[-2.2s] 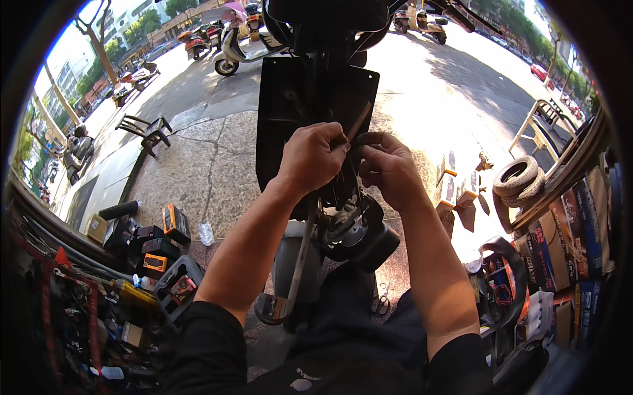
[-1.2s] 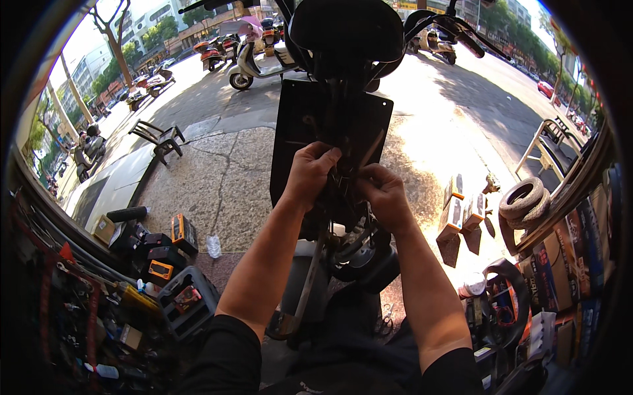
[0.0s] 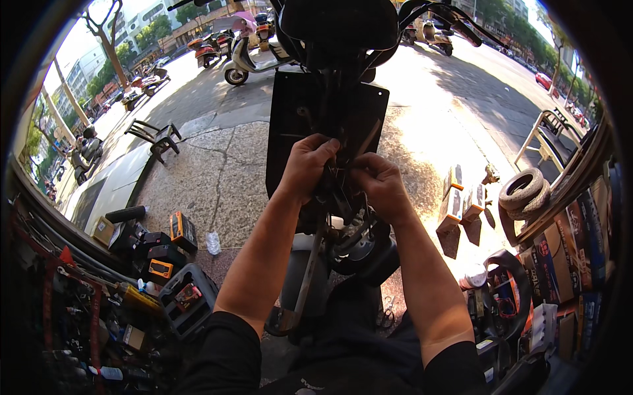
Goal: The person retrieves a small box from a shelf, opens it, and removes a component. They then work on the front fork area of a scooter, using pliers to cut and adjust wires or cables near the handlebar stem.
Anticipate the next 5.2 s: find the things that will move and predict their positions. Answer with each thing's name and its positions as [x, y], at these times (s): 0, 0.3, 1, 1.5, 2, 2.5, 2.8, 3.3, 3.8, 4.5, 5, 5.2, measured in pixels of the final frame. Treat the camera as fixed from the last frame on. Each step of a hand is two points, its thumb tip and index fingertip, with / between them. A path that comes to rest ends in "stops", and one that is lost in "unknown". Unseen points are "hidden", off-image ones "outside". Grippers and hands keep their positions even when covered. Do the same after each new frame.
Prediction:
left hand: [337, 140]/[339, 147] [336, 140]/[339, 146] [337, 139]/[339, 146] [339, 139]/[340, 146] [339, 139]/[342, 147] [348, 162]/[344, 168] [334, 146]/[335, 156] [336, 140]/[336, 153] [340, 141]/[339, 152] [340, 143]/[344, 154] [344, 144]/[345, 156] [344, 146]/[344, 158]

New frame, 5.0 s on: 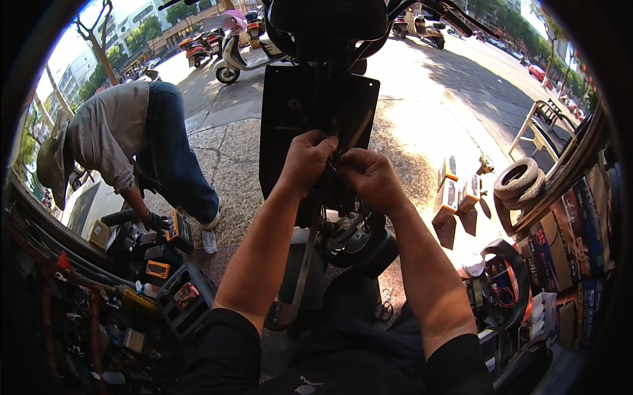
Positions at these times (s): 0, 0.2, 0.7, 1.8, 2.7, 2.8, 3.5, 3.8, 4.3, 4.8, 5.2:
round black horn with metal bracket: hidden hidden hidden [335, 194] [334, 186] [334, 185] [322, 186] [318, 181] [320, 177] [327, 179] [330, 176]
bundle of thin electrical wires: [332, 164] [334, 163] [337, 164] [347, 175] [349, 186] [349, 185] [336, 181] [333, 176] [338, 173] [332, 166] [336, 166]
left hand: [336, 136]/[337, 148] [336, 138]/[337, 150] [336, 141]/[335, 149] [344, 182]/[341, 172] [346, 193]/[340, 177] [346, 193]/[340, 177] [338, 196]/[328, 178] [335, 188]/[324, 172] [330, 174]/[314, 162] [316, 160]/[317, 167] [323, 163]/[320, 155]
right hand: [341, 170]/[336, 166] [341, 170]/[336, 165] [343, 174]/[336, 167] [349, 176]/[346, 170] [354, 187]/[347, 182] [354, 186]/[347, 181] [342, 180]/[340, 178] [338, 173]/[335, 170] [342, 166]/[341, 162] [342, 165]/[341, 162] [346, 171]/[344, 168]

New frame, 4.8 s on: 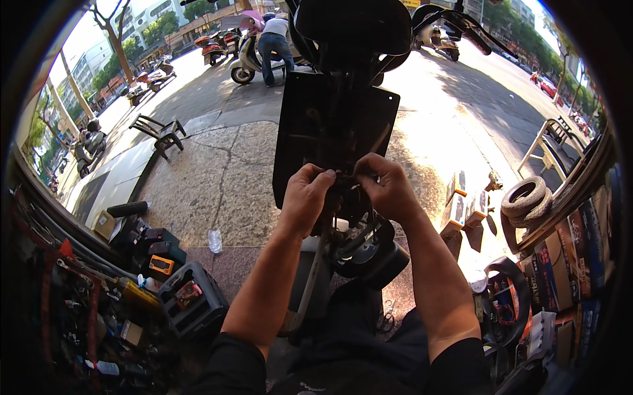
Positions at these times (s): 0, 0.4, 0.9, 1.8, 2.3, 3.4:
round black horn with metal bracket: [341, 190] [344, 187] [352, 174] [355, 192] [357, 189] [355, 193]
bundle of thin electrical wires: [347, 178] [351, 178] [366, 178] [369, 187] [373, 184] hidden
left hand: [331, 170]/[332, 178] [338, 174]/[335, 166] [357, 181]/[350, 165] [363, 201]/[341, 171] [362, 202]/[348, 171] [342, 187]/[340, 171]
right hand: [357, 177]/[356, 174] [360, 183]/[359, 180] [370, 185]/[373, 182] [376, 193]/[374, 190] [371, 191]/[371, 187] [358, 185]/[359, 173]

